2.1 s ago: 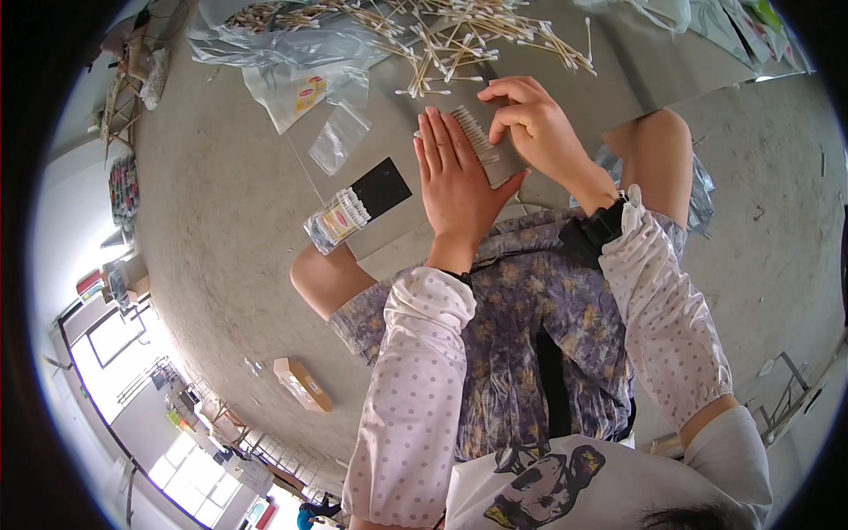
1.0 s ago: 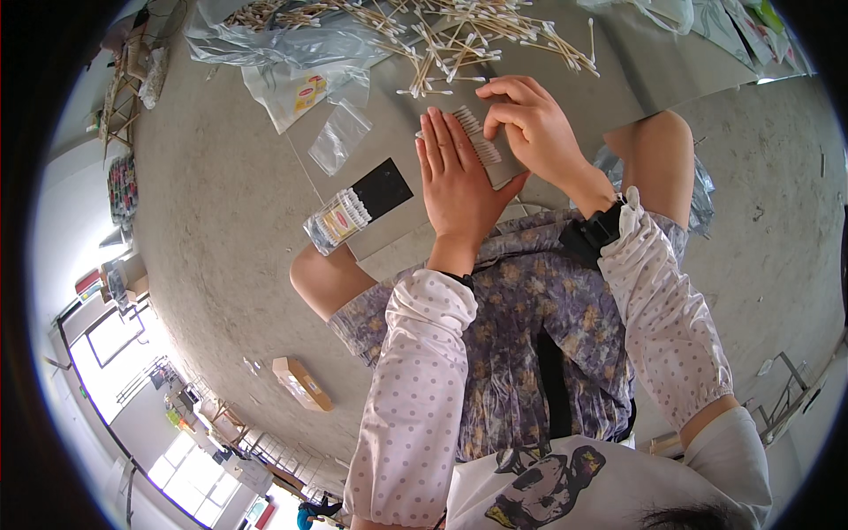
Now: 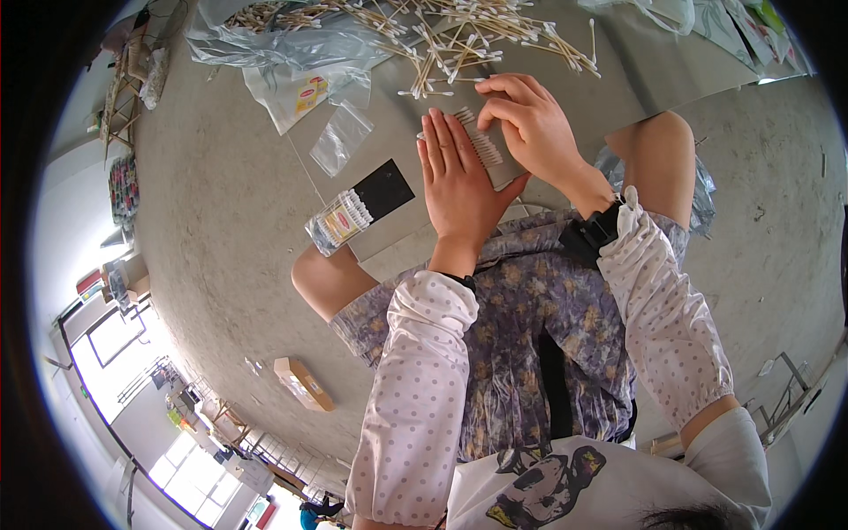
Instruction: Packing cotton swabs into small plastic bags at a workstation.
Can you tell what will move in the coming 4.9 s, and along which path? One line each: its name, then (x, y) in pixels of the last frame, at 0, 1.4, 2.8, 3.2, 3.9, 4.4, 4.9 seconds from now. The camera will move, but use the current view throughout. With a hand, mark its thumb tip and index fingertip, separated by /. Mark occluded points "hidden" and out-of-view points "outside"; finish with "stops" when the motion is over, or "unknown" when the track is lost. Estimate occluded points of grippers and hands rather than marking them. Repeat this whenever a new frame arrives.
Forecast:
row of wooden cotton swabs: hidden (466, 157) (416, 179) (391, 190) hidden hidden hidden
right hand: (502, 114)/(489, 119) (492, 96)/(485, 68) (412, 149)/(384, 120) (392, 156)/(367, 128) (353, 179)/(330, 152) (431, 132)/(404, 104) (541, 96)/(542, 56)

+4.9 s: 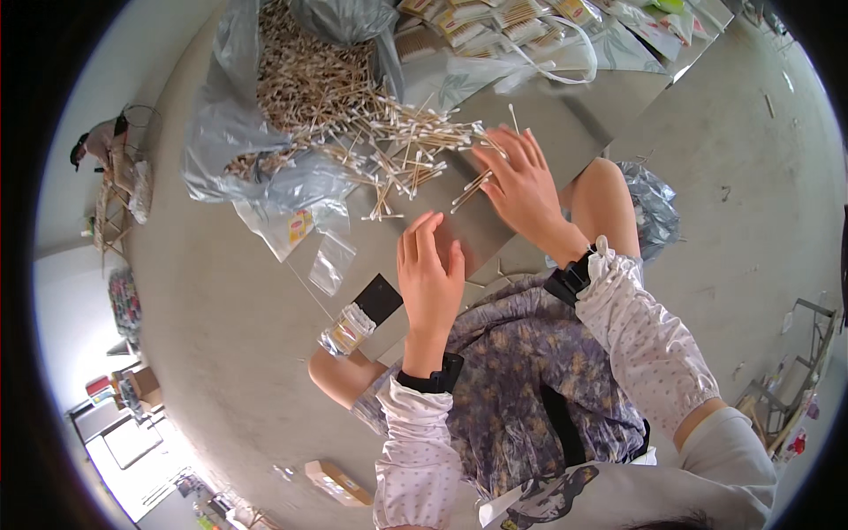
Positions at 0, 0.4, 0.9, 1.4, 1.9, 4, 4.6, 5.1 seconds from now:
bunch of wooden cotton swabs: (470, 191) (448, 197) (427, 244) (425, 248) (426, 244) (413, 255) (422, 245) (423, 242)
left hand: (452, 242)/(437, 218) (449, 224)/(440, 200) (388, 227)/(367, 202) (400, 230)/(395, 221) (407, 234)/(402, 198) (634, 203)/(622, 184) (430, 270)/(401, 245) (418, 258)/(410, 244)
right hand: (485, 186)/(476, 153) (467, 194)/(462, 177) (455, 233)/(441, 230) (449, 238)/(436, 234) (438, 239)/(423, 225) (424, 246)/(413, 236) (442, 232)/(433, 222) (446, 231)/(435, 218)

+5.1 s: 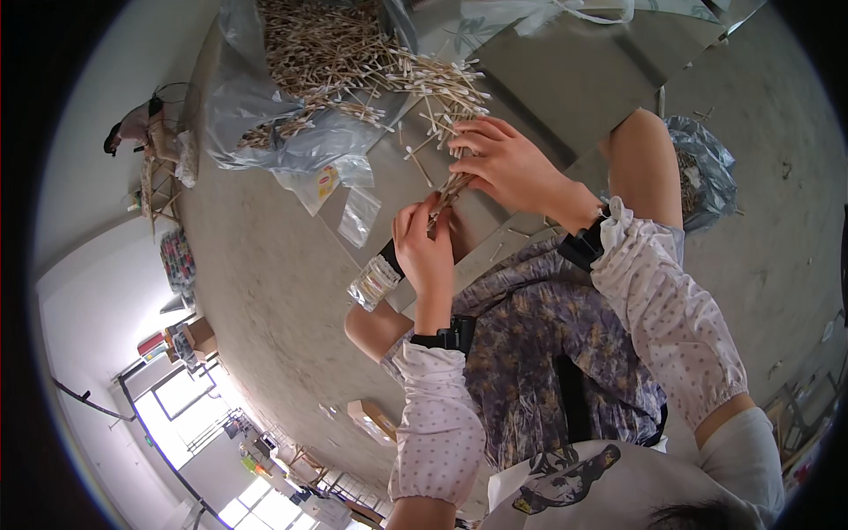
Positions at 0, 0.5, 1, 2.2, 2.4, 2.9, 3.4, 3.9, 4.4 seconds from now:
bunch of wooden cotton swabs: (447, 196) (444, 194) (444, 205) (451, 195) (448, 197) (446, 202) (455, 199) (435, 179) (439, 179)
left hand: (443, 212)/(435, 198) (428, 225)/(423, 214) (431, 213)/(426, 199) (443, 215)/(438, 199) (441, 212)/(434, 196) (439, 217)/(434, 215) (466, 211)/(439, 188) (486, 173)/(416, 158) (485, 177)/(415, 160)
right hand: (471, 185)/(458, 172) (481, 167)/(470, 165) (466, 202)/(457, 193) (482, 158)/(455, 142) (479, 182)/(460, 176) (493, 145)/(490, 142) (480, 158)/(468, 156) (478, 152)/(472, 151) (478, 148)/(471, 147)

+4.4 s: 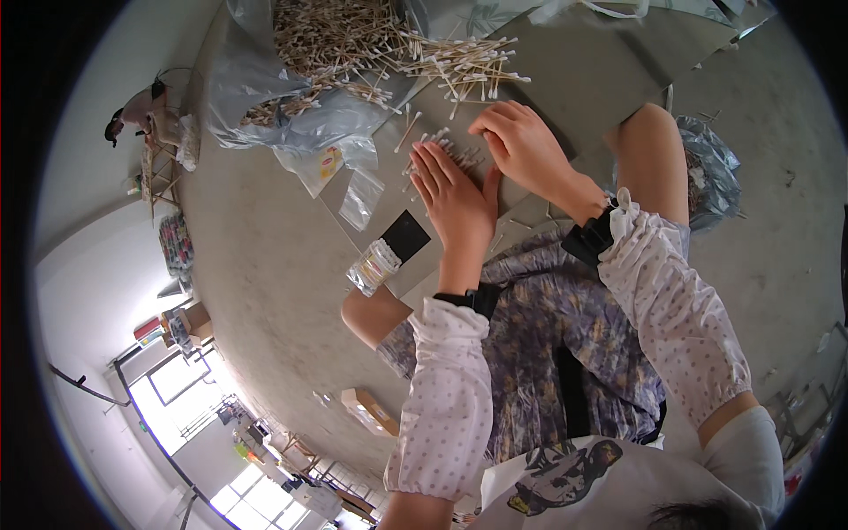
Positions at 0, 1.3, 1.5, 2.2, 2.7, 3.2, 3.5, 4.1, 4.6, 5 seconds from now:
right hand: (485, 133)/(478, 133) (489, 134)/(481, 133) (490, 132)/(481, 130) (491, 167)/(474, 131) (464, 179)/(461, 123) (478, 136)/(467, 114) (474, 132)/(461, 110) (479, 116)/(461, 100) (493, 91)/(477, 80) (489, 91)/(476, 83)

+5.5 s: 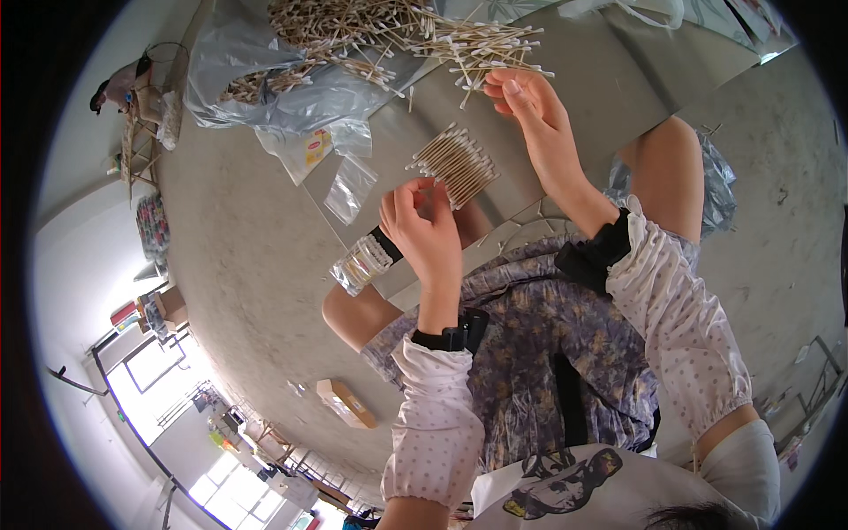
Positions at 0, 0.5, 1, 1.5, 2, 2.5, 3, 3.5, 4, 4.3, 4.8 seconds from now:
single cotton swab: hidden hidden hidden (494, 107) (514, 95) (514, 101) (481, 109) (504, 126) (588, 125) (581, 145) (548, 109)
left hand: (444, 186)/(431, 187) (440, 166)/(434, 167) (430, 162)/(421, 163) (418, 157)/(396, 121) (425, 203)/(404, 163) (446, 201)/(404, 171) (389, 174)/(380, 146) (382, 199)/(372, 169) (417, 218)/(390, 205) (473, 221)/(466, 211) (523, 219)/(472, 183)
right hand: (508, 82)/(493, 78) (508, 83)/(488, 75) (486, 101)/(478, 85) (486, 97)/(478, 109) (513, 79)/(496, 88) (508, 87)/(488, 94) (477, 99)/(472, 124) (496, 104)/(485, 129) (599, 100)/(575, 106) (592, 123)/(570, 129) (550, 85)/(528, 95)

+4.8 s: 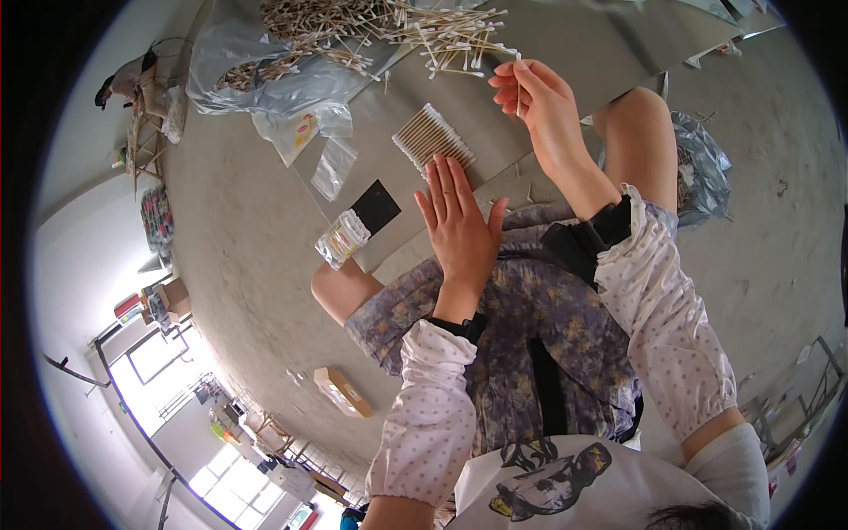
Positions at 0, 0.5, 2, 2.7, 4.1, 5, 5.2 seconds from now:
bunch of wooden cotton swabs: (433, 143) (433, 144) (433, 138) (441, 137) hidden (447, 133) hidden
left hand: (501, 197)/(448, 160) (497, 184)/(437, 145) (496, 179)/(417, 137) (499, 158)/(424, 123) unknown
right hand: (519, 63)/(498, 73) (516, 68)/(496, 78) (711, 145)/(703, 137) (482, 103)/(469, 111) (505, 116)/(490, 129) (496, 108)/(481, 119) (494, 106)/(482, 120)

